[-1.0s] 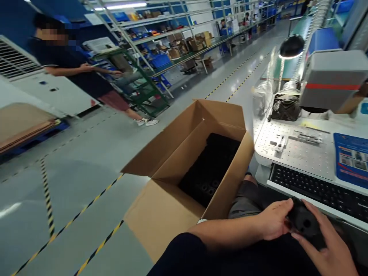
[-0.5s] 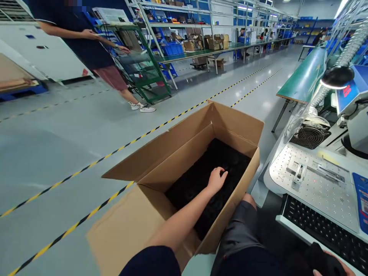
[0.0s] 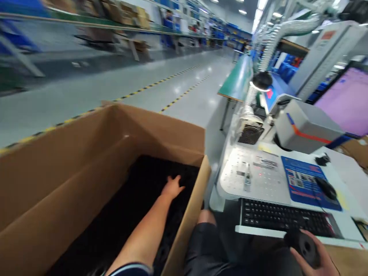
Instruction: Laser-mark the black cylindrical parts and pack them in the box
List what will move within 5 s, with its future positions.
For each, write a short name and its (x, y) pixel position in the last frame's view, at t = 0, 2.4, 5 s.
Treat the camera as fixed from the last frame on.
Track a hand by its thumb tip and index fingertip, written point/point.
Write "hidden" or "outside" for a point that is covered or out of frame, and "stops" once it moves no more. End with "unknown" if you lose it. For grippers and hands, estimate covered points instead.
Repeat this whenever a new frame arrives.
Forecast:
black cylindrical part: hidden (268, 167) outside
left hand: (186, 182)/(180, 180) (171, 260)/(164, 252) unknown

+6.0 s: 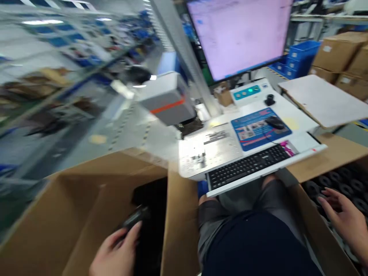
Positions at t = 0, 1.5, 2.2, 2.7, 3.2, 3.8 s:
black cylindrical part: (137, 218) (202, 147) (204, 145) (201, 147) stops
black cylindrical part: (120, 236) (149, 229) (150, 228) (155, 226) (157, 225) (153, 227)
left hand: (141, 219)/(131, 228) (161, 222)/(158, 224) (162, 222)/(158, 224) (166, 218)/(159, 223) (167, 219)/(160, 223) (163, 220)/(158, 224)
right hand: (319, 199)/(323, 189) (204, 150)/(206, 138) (206, 150)/(211, 138) (223, 171)/(221, 160) (232, 182)/(226, 174) (210, 154)/(213, 145)

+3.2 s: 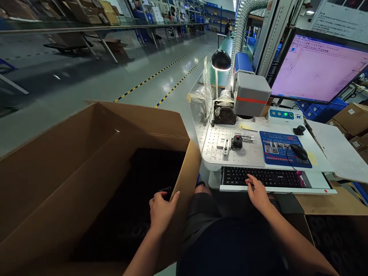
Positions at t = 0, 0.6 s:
right hand: (250, 185)/(247, 175) (240, 151)/(244, 145)

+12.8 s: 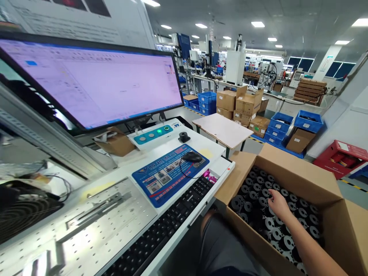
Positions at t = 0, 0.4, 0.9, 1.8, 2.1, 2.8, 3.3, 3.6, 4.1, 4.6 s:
right hand: (270, 199)/(267, 190) outside outside (69, 266)/(75, 237) (62, 268)/(71, 238) (69, 263)/(85, 231) (74, 261)/(83, 237) (89, 259)/(107, 228) outside/(139, 275) outside

